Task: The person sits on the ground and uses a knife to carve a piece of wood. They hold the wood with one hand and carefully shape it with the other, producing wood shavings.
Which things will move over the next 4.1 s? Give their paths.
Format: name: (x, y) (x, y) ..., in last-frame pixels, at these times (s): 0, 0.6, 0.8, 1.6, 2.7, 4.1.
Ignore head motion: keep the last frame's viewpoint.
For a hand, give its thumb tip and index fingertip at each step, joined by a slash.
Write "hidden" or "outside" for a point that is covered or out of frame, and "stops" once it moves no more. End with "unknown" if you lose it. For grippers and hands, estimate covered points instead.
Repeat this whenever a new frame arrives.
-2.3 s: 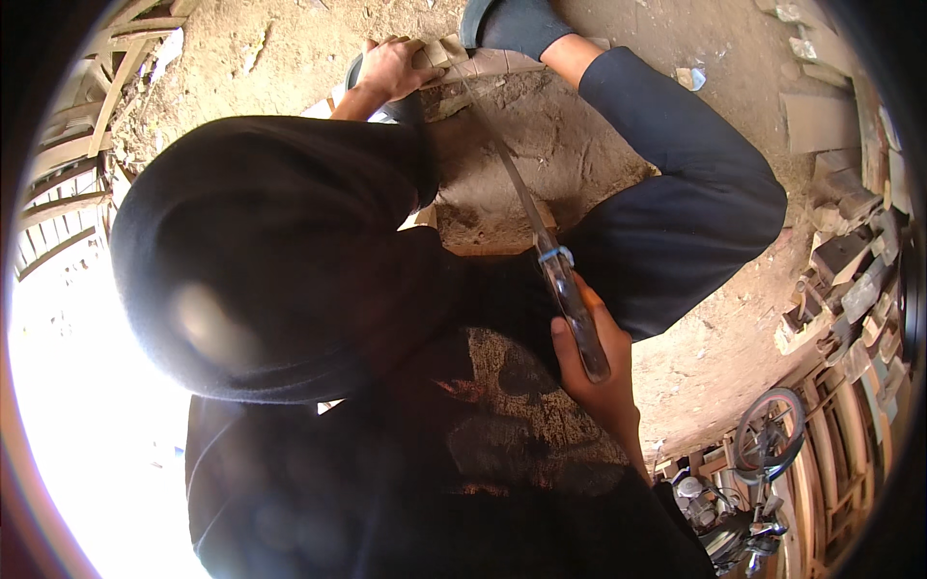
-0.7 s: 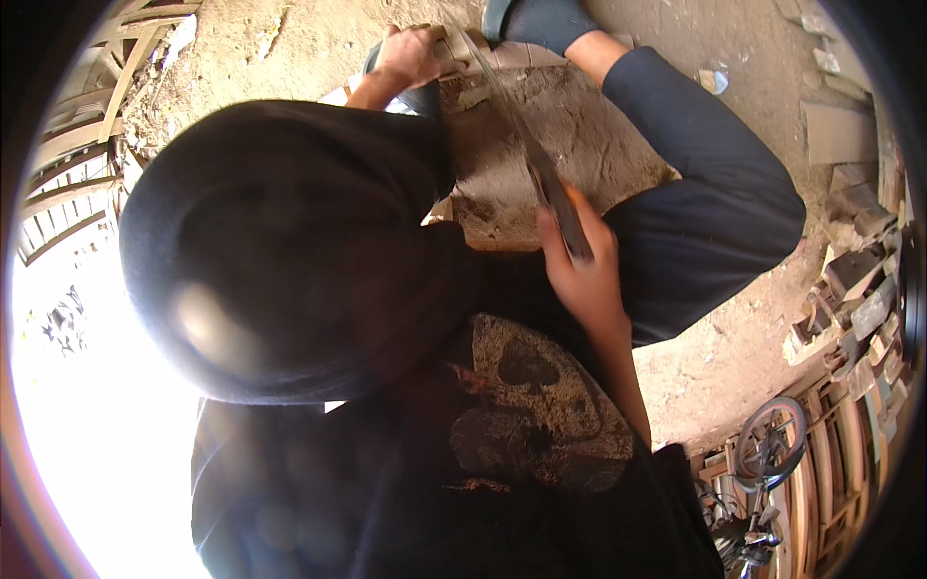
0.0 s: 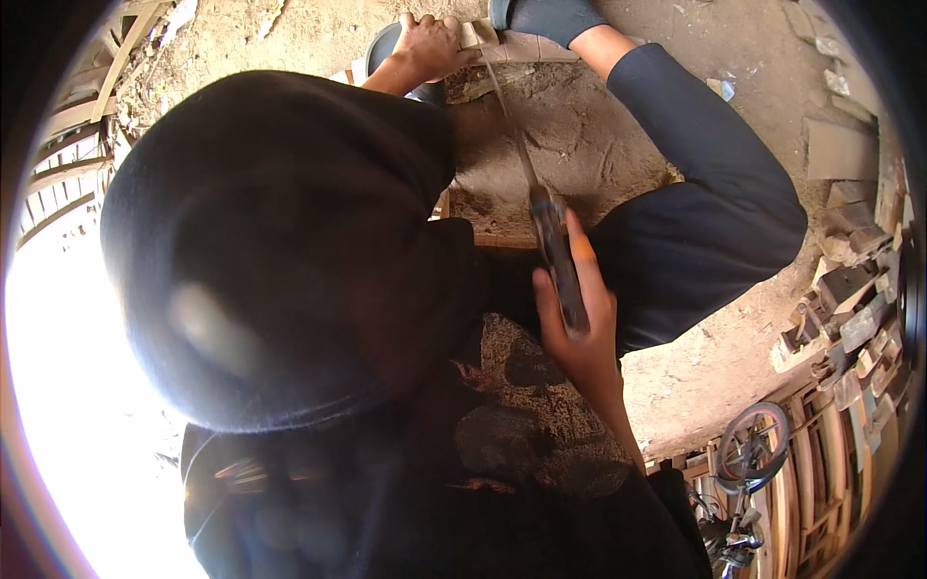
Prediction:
hand saw with dark handle: (535, 184) (538, 208) (540, 185) (559, 205) (538, 125) (545, 135)
left hand: (478, 58)/(447, 29) (478, 59)/(446, 32) (470, 58)/(438, 29) (456, 67)/(433, 29) stops
right hand: (546, 287)/(576, 226) (541, 295)/(567, 233) (541, 275)/(563, 218) (554, 289)/(577, 239) (533, 225)/(556, 181) (546, 240)/(571, 186)

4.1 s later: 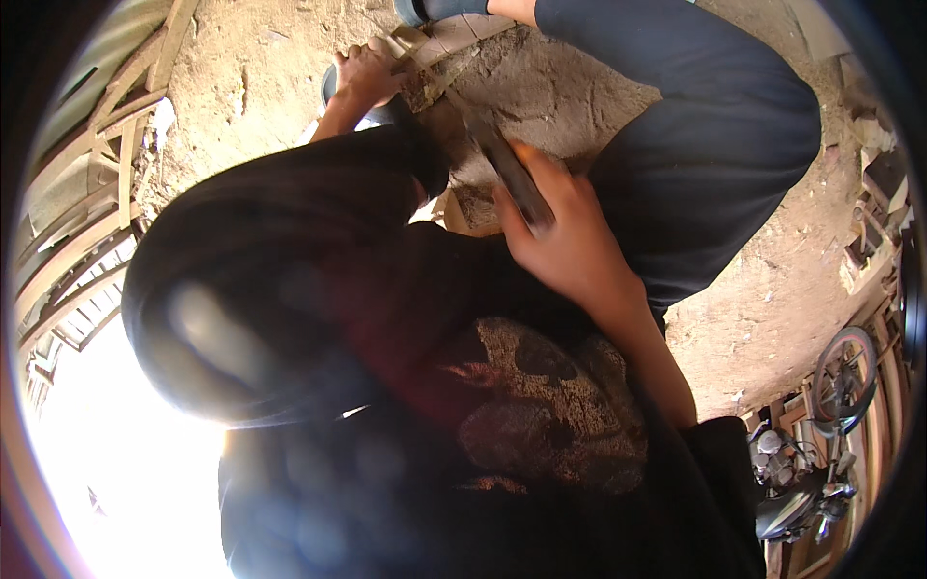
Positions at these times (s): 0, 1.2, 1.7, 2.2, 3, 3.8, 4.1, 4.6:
hand saw with dark handle: (468, 116) (511, 218) (489, 151) (540, 168) (531, 191) (479, 152) (469, 199) (464, 130)
small pale wood piece: (397, 45) (390, 46) (407, 43) (416, 37) (412, 49) (402, 44) stops
left hand: (407, 77)/(369, 52) (408, 74)/(369, 53) (416, 64)/(382, 50) (418, 69)/(387, 50) (414, 74)/(387, 58) (421, 75)/(381, 51) stops
right hand: (513, 217)/(519, 152) (537, 295)/(542, 200) (544, 249)/(571, 189) (592, 284)/(602, 231) (577, 308)/(580, 239) (521, 245)/(534, 186) (500, 308)/(505, 224) (497, 227)/(501, 196)

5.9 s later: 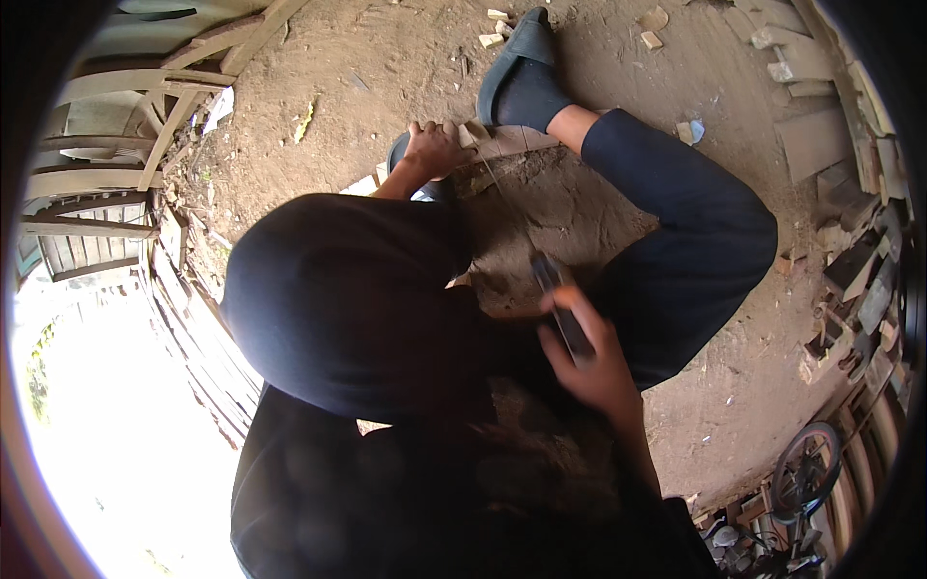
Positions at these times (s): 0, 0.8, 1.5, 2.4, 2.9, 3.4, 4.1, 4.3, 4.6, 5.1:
hand saw with dark handle: (532, 248) (530, 265) (533, 247) (531, 244) (544, 265) (530, 242) (544, 275) (545, 274) (539, 258) (531, 262)
right hand: (544, 335)/(547, 307) (545, 353)/(543, 324) (546, 342)/(545, 310) (541, 325)/(541, 295) (557, 348)/(555, 319) (547, 324)/(546, 294) (554, 349)/(553, 313) (561, 344)/(569, 283) (563, 335)/(570, 289) (547, 334)/(554, 285)

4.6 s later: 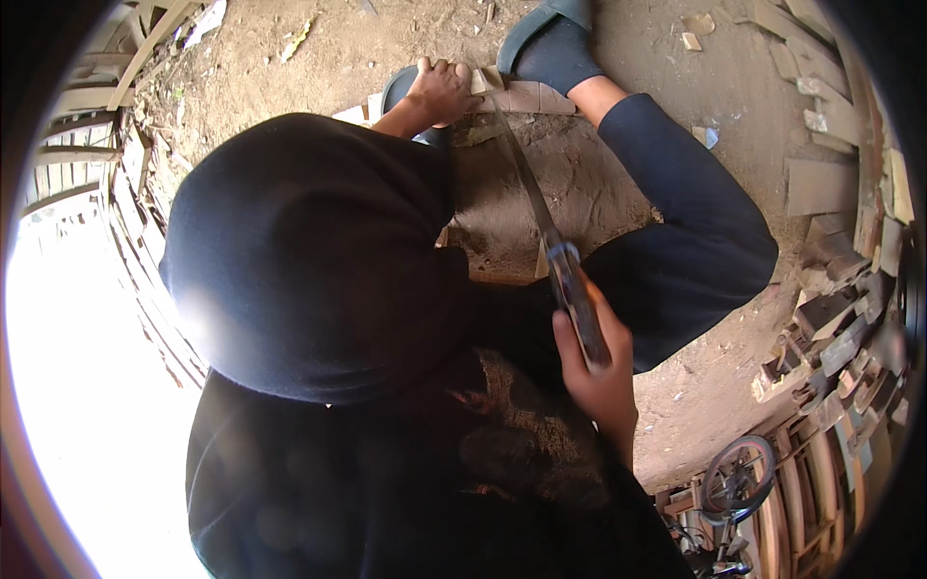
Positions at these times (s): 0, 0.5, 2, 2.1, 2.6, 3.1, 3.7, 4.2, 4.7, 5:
hand saw with dark handle: (550, 233) (541, 235) (542, 225) (551, 263) (531, 200) (551, 264) (538, 210) (553, 251) (535, 198) (532, 193)
left hand: (475, 98)/(467, 86) (484, 102)/(460, 75) (479, 101)/(456, 75) (481, 101)/(457, 76) (479, 103)/(457, 76) (480, 101)/(459, 75) (476, 104)/(455, 72) (476, 103)/(465, 70) stops
right hand: (560, 320)/(576, 273) (544, 315)/(561, 265) (544, 313)/(562, 262) (552, 339)/(573, 286) (540, 298)/(556, 247) (547, 329)/(568, 278) (542, 296)/(557, 250) (555, 321)/(570, 272) (547, 297)/(562, 247) (542, 291)/(553, 240)

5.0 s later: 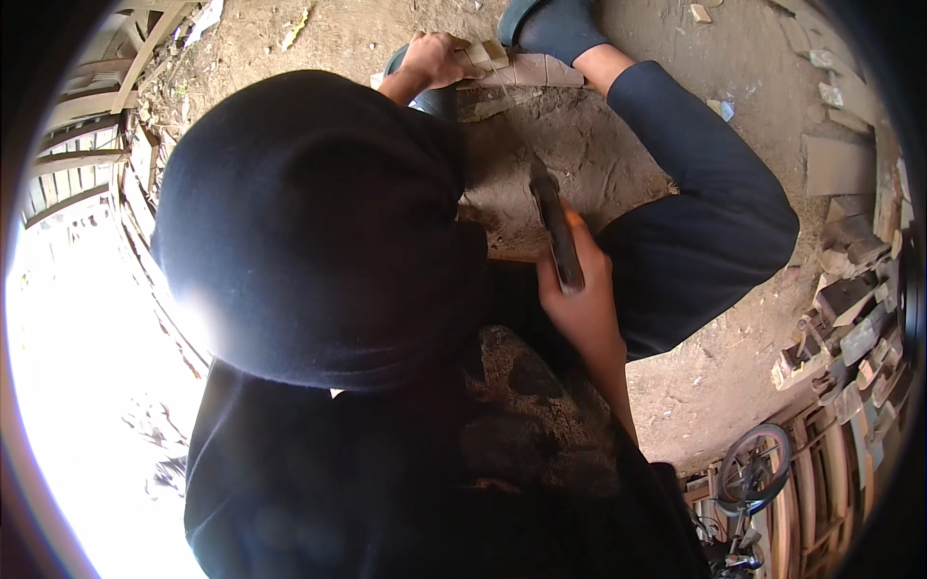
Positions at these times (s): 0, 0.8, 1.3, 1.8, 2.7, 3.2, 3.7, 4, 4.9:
hand saw with dark handle: (536, 164) (546, 180) (553, 220) (530, 145) (539, 189) (542, 173) (535, 184) (539, 198) (582, 159)
small pale wood piece: (478, 58) (467, 56) (463, 56) (458, 57) (466, 55) (461, 57) (462, 58) (459, 59) (473, 59)
left hand: (481, 77)/(465, 47) (465, 78)/(454, 50) (465, 73)/(454, 53) (461, 74)/(452, 51) (464, 73)/(454, 48) (460, 72)/(449, 47) (468, 77)/(454, 54) (459, 77)/(447, 51) (473, 78)/(458, 50)
right hand: (552, 266)/(561, 212) (542, 281)/(569, 215) (544, 305)/(568, 241) (532, 273)/(557, 208) (537, 272)/(558, 210) (541, 276)/(563, 209) (541, 265)/(562, 202) (543, 270)/(558, 210) (589, 245)/(605, 200)

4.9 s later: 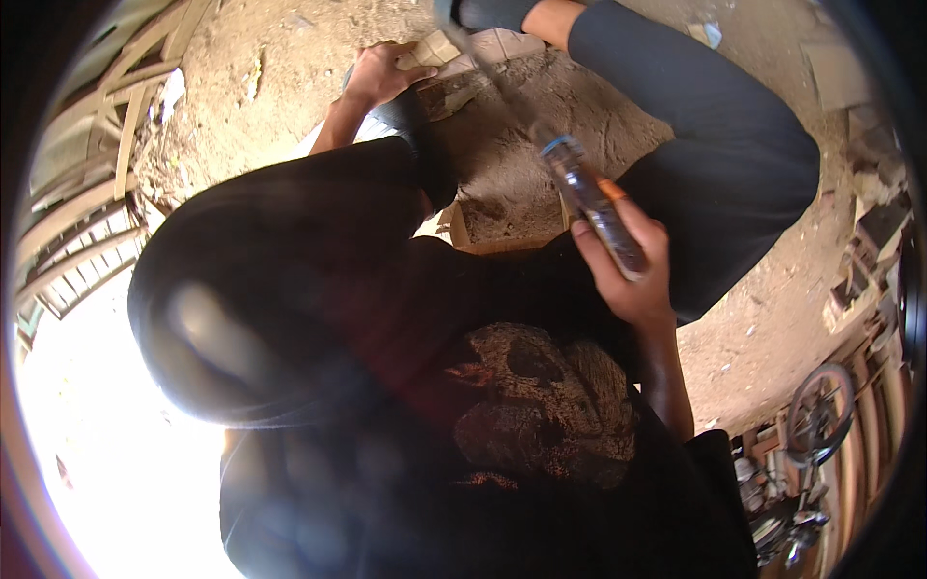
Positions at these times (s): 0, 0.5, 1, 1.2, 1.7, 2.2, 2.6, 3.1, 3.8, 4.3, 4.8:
hand saw with dark handle: (545, 133) (538, 125) (263, 361) (210, 433) (367, 207) (539, 200) (560, 199) (534, 207) (520, 185) (537, 245) (515, 180)
small pale wood piece: (427, 54) (443, 58) (431, 54) (425, 50) (441, 47) (435, 48) (443, 54) (443, 56) (447, 54) stops
left hand: (432, 73)/(411, 49) (447, 76)/(421, 54) (434, 68)/(424, 36) (425, 69)/(417, 45) (425, 66)/(421, 44) (423, 51)/(425, 41) (447, 77)/(430, 53) (440, 73)/(427, 57) (448, 70)/(433, 54) stops
right hand: (576, 225)/(583, 171) (561, 233)/(580, 180) outside/(381, 380) outside/(304, 425) (419, 392)/(456, 260) (569, 316)/(586, 250) (593, 307)/(607, 241) (566, 316)/(580, 252) (553, 301)/(563, 233) (554, 326)/(567, 263) (546, 286)/(553, 221)

